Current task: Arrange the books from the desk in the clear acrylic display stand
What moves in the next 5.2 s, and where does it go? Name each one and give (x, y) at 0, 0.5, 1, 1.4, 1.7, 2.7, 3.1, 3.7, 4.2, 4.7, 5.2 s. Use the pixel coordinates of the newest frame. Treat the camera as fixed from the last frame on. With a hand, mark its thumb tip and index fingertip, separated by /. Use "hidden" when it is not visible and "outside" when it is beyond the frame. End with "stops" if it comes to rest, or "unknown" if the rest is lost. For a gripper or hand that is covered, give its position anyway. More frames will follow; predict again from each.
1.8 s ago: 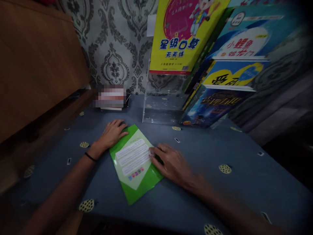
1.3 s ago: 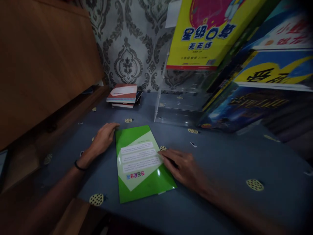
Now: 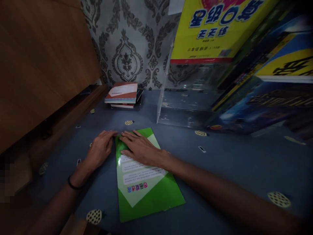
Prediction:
left hand: (111, 137)/(119, 135) (113, 139)/(121, 138) (131, 136)/(138, 136) (144, 131)/(152, 131) (146, 133)/(152, 130) (167, 156)/(164, 153) (172, 185)/(173, 174) (176, 218)/(178, 191) outside/(182, 210) (150, 233)/(163, 216) outside/(128, 221)
right hand: (119, 152)/(117, 139) (143, 144)/(139, 133) (151, 134)/(144, 128) (158, 125)/(150, 122) (159, 124)/(151, 123) (159, 124)/(152, 126) unknown

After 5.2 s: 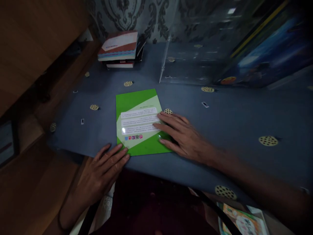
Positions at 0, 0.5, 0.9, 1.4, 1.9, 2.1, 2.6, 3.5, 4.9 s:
green children's picture book: (142, 121) (142, 121) (146, 140) (148, 144) (159, 130) (160, 92) (139, 107) (139, 110) (139, 110)
left hand: (118, 166)/(130, 157) (118, 170)/(126, 160) (108, 176)/(123, 168) (108, 175)/(126, 166) (118, 137)/(125, 128) (129, 80)/(129, 82) (124, 88)/(118, 84) (116, 89)/(123, 86) (124, 91)/(133, 83)
right hand: (160, 139)/(151, 126) (160, 144)/(151, 129) (166, 183)/(158, 153) (176, 175)/(159, 163) (192, 134)/(181, 121) (185, 109)/(176, 117) (157, 100)/(157, 91) (126, 101)/(122, 92) (146, 97)/(145, 87)

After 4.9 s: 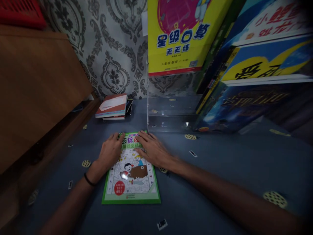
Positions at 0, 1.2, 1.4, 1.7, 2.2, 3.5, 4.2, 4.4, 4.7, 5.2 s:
left hand: (116, 143)/(124, 134) (139, 138)/(142, 133) (142, 140)/(144, 134) (143, 144)/(150, 142) (146, 156)/(150, 153) (148, 184)/(155, 185) (141, 218)/(156, 202) (130, 226)/(143, 208) (106, 219)/(115, 196) (150, 205)/(149, 184)
right hand: (136, 149)/(134, 138) (151, 139)/(142, 135) (153, 139)/(143, 132) (154, 140)/(143, 131) (151, 140)/(143, 136) (147, 143)/(142, 140) stops

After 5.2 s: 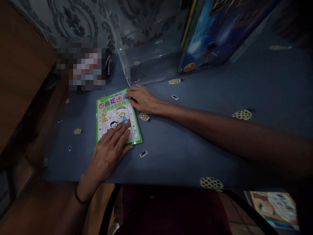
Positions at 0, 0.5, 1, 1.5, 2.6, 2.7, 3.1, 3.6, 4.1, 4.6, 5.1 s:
green children's picture book: (117, 117) (117, 117) (117, 117) (117, 120) (109, 124) stops
left hand: (133, 144)/(132, 131) (128, 143)/(132, 133) (131, 144)/(135, 134) (128, 147)/(144, 137) (133, 151)/(138, 144) (132, 151)/(138, 144) (132, 146)/(132, 139) (131, 144)/(133, 139) (130, 141)/(133, 139) (125, 150)/(135, 144) (125, 153)/(135, 144)
right hand: (129, 99)/(124, 100) (144, 135)/(135, 137) (145, 136)/(138, 141) (149, 129)/(136, 135) (145, 126)/(129, 129) (145, 127)/(130, 130) (144, 128)/(130, 131) (144, 128)/(130, 130) (144, 128)/(131, 131) (144, 128)/(130, 130) (142, 133)/(132, 136)

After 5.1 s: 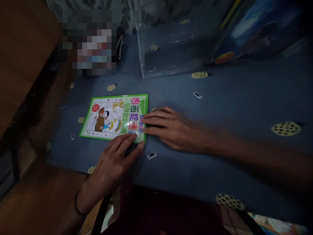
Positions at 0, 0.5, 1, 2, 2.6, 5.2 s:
green children's picture book: (116, 117) (115, 119) (118, 119) (118, 125) (119, 126) (134, 133)
left hand: (132, 152)/(143, 144) (126, 154)/(135, 143) (87, 140)/(92, 131) (95, 127)/(100, 124) (105, 109)/(106, 105) (154, 172)/(175, 171)
right hand: (154, 133)/(141, 134) (148, 147)/(144, 147) (149, 147)/(144, 148) (165, 121)/(152, 123) (164, 122)/(152, 122) (150, 117)/(149, 99)

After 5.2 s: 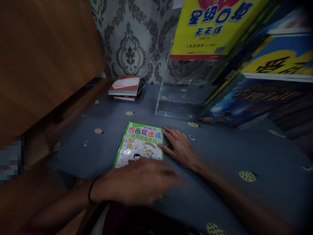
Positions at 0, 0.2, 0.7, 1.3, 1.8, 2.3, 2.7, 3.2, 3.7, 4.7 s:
green children's picture book: (139, 154) (140, 158) (140, 149) (140, 149) (140, 149) (140, 149) (140, 149) (140, 149) (139, 154) (150, 146)
left hand: (163, 187)/(180, 188) (156, 147)/(161, 145) (162, 137)/(162, 136) (157, 136)/(169, 132) (144, 131)/(152, 128) (134, 127)/(137, 123) (133, 127)/(137, 124) (130, 126)/(133, 125) (135, 126)/(133, 124) (147, 105)/(148, 113)
right hand: (159, 144)/(159, 130) (160, 143)/(160, 130) (161, 144)/(165, 124) (163, 148)/(162, 128) (162, 147)/(160, 131) (162, 148)/(160, 132) (162, 147)/(160, 133) (160, 150)/(160, 133) (158, 150)/(158, 133) (177, 138)/(171, 121)

